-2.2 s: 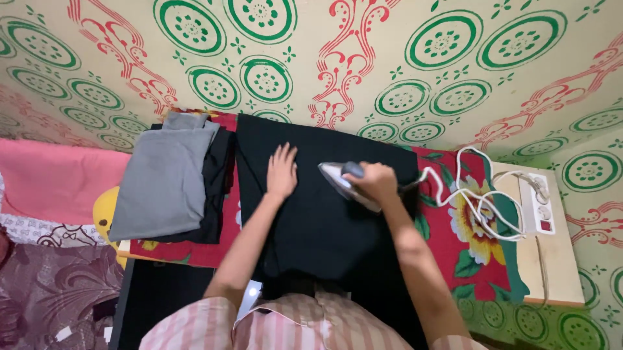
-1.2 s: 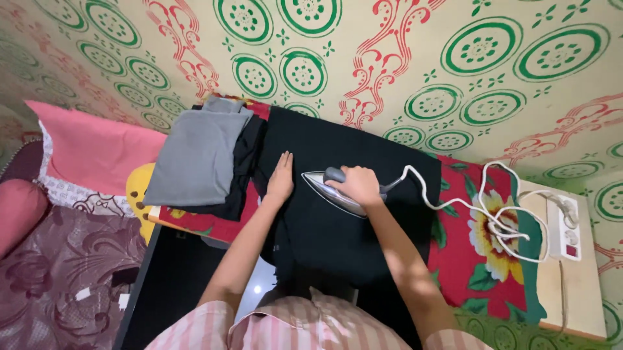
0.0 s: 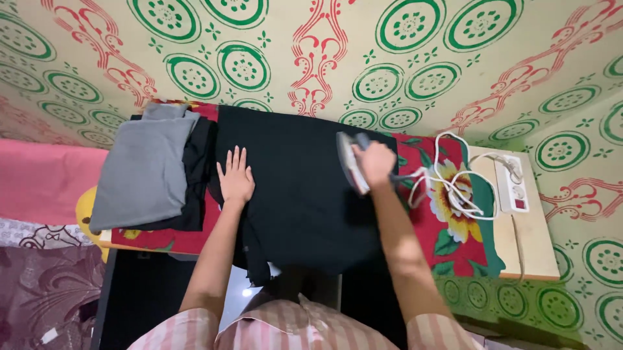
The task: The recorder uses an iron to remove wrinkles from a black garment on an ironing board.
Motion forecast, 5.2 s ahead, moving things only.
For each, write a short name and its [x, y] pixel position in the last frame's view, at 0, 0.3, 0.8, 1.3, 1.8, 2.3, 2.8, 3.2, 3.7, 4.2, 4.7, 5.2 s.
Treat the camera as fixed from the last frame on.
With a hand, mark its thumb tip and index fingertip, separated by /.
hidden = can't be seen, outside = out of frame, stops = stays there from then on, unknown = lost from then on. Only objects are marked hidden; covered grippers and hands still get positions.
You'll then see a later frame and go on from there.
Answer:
grey electric iron: [357, 161] [391, 167] [364, 178] [387, 166] [337, 195] [352, 158] [305, 177] [294, 149] [296, 145] [301, 158] [302, 156] [381, 162]
left hand: [249, 167]/[243, 147] [258, 163]/[248, 145] [324, 160]/[322, 140] [315, 167]/[310, 144] [280, 163]/[275, 142] [258, 165]/[247, 146] [256, 157]/[248, 137] stops
right hand: [352, 146]/[371, 152] [388, 150]/[408, 158] [356, 166]/[376, 168] [383, 148]/[403, 157] [327, 187]/[345, 182] [343, 142]/[364, 144] [291, 171]/[311, 164] [282, 137]/[304, 132] [299, 153]/[293, 125] [303, 162]/[308, 141] [302, 156]/[311, 139] [379, 160]/[403, 149]

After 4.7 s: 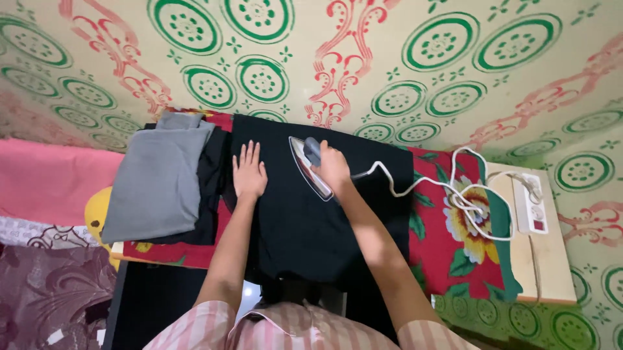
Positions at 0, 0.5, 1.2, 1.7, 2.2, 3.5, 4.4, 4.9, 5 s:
grey electric iron: [312, 166] [392, 176] [367, 195] [409, 178] [378, 187] [281, 147] [343, 157] [373, 183] [363, 190]
left hand: [262, 163]/[256, 141] [263, 161]/[257, 140] [328, 168]/[326, 147] [326, 169]/[325, 147] [311, 165]/[308, 144] [260, 160]/[246, 140] [265, 156]/[253, 137] [315, 181]/[310, 159] [317, 179]/[312, 158]
right hand: [312, 167]/[322, 150] [389, 174]/[414, 164] [364, 194]/[379, 182] [407, 174]/[431, 165] [376, 186]/[394, 170] [281, 149]/[287, 124] [340, 156]/[357, 138] [372, 184]/[389, 169] [363, 190]/[378, 175]

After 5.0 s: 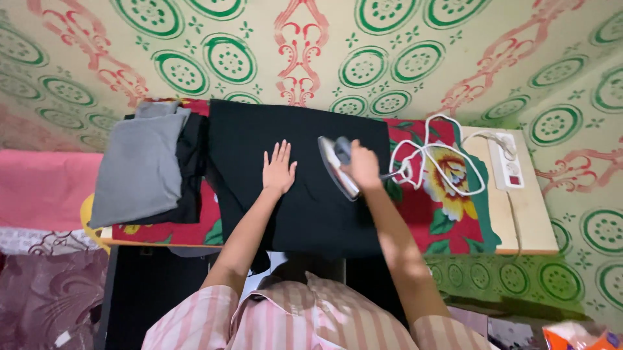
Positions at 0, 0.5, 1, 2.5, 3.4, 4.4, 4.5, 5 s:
grey electric iron: [342, 166] [345, 172] [381, 142] [305, 151] [327, 158] [345, 160] [356, 153] [327, 155]
black garment: [300, 180] [293, 182] [295, 180] [294, 193] [295, 189] [288, 190] [288, 190] [298, 182]
left hand: [295, 162]/[288, 142] [308, 156]/[301, 136] [308, 157]/[305, 135] [261, 160]/[255, 139] [259, 157]/[252, 136] [258, 159]/[248, 139] [257, 159]/[248, 139] [253, 166]/[242, 145]
right hand: [342, 167]/[354, 149] [343, 172]/[358, 156] [379, 138]/[402, 125] [304, 151]/[314, 133] [325, 158]/[339, 139] [342, 160]/[361, 141] [353, 153]/[374, 136] [327, 157]/[339, 136]

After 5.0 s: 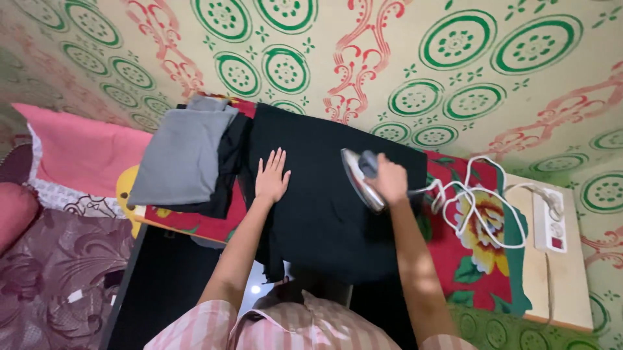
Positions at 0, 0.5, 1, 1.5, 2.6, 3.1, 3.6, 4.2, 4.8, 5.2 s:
grey electric iron: [365, 178] [299, 170] [276, 132] [305, 146] [443, 195] [494, 183] [479, 180] [467, 206] stops
left hand: [289, 172]/[283, 150] [277, 166]/[270, 146] [273, 163]/[264, 142] [275, 160]/[266, 139] [342, 175]/[338, 153] [373, 182]/[373, 160] [338, 173]/[335, 150] [274, 155]/[269, 139] [276, 143]/[270, 140] [276, 125]/[263, 117]
right hand: [364, 180]/[381, 162] [314, 175]/[323, 157] [291, 143]/[301, 121] [309, 154]/[322, 135] [389, 191]/[412, 178] [409, 179]/[434, 166] [419, 184]/[448, 172] [405, 193]/[422, 185] [414, 182]/[426, 190] [437, 161]/[449, 165]

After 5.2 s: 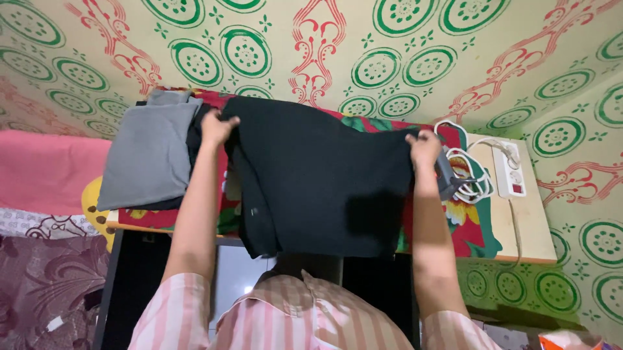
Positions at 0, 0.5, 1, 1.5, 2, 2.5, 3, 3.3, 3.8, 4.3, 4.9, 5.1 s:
grey electric iron: [447, 172] [447, 172] [447, 172] [447, 172] [447, 172] [447, 172] [447, 172] [447, 172] [447, 172] [447, 172] [406, 139] [378, 153]
black garment: [316, 181] [316, 178] [313, 113] [314, 127] [311, 116] [308, 117] [299, 146] [304, 149] [299, 149] [298, 150] [296, 159] [296, 164]
left hand: [239, 118]/[224, 111] [236, 140]/[227, 145] [190, 46]/[185, 39] [215, 77]/[208, 61] [196, 66]/[189, 49] [192, 76]/[185, 67] [127, 74]/[122, 69] [195, 78]/[190, 73] [301, 151]/[300, 130] [286, 143]/[276, 120] [325, 171]/[325, 146] [321, 165]/[319, 140]
right hand: [406, 136]/[417, 138] [398, 154]/[410, 159] [455, 94]/[457, 93] [415, 125]/[436, 102] [447, 107]/[447, 98] [445, 105]/[447, 97] [482, 108]/[486, 103] [417, 100]/[415, 98] [310, 152]/[315, 130] [408, 138]/[435, 120] [375, 145]/[397, 146] [346, 156]/[365, 153]

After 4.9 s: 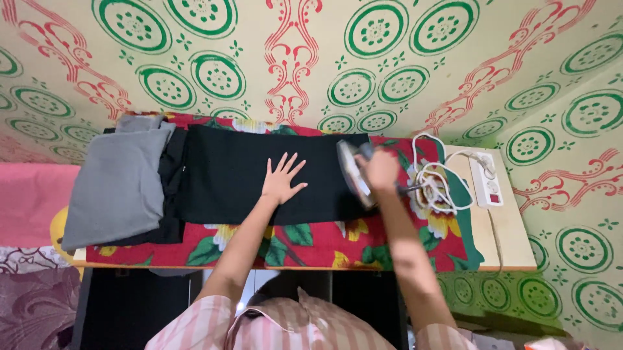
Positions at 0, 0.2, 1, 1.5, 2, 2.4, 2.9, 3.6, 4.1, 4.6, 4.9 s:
grey electric iron: [361, 173] [336, 186] [343, 150] [315, 155] [258, 156] [251, 141] [248, 177] [230, 133] [310, 149] [325, 153] [282, 155]
black garment: [277, 176] [278, 182] [276, 184] [280, 184] [278, 189] [278, 189] [282, 180] [284, 180] [284, 175] [283, 172] [287, 178]
left hand: [307, 186]/[305, 161] [303, 181]/[299, 155] [292, 165]/[280, 140] [276, 166]/[264, 140] [246, 165]/[231, 144] [245, 167]/[231, 145] [235, 171]/[228, 150] [234, 170]/[227, 147] [237, 164]/[230, 144] [244, 165]/[234, 145] [254, 158]/[253, 137]
right hand: [355, 158]/[376, 158] [327, 170]/[346, 166] [331, 155]/[348, 151] [317, 159]/[334, 152] [281, 164]/[297, 156] [274, 145]/[289, 136] [273, 184]/[287, 171] [258, 140]/[273, 128] [312, 152]/[329, 146] [330, 158]/[346, 151] [287, 167]/[302, 157]

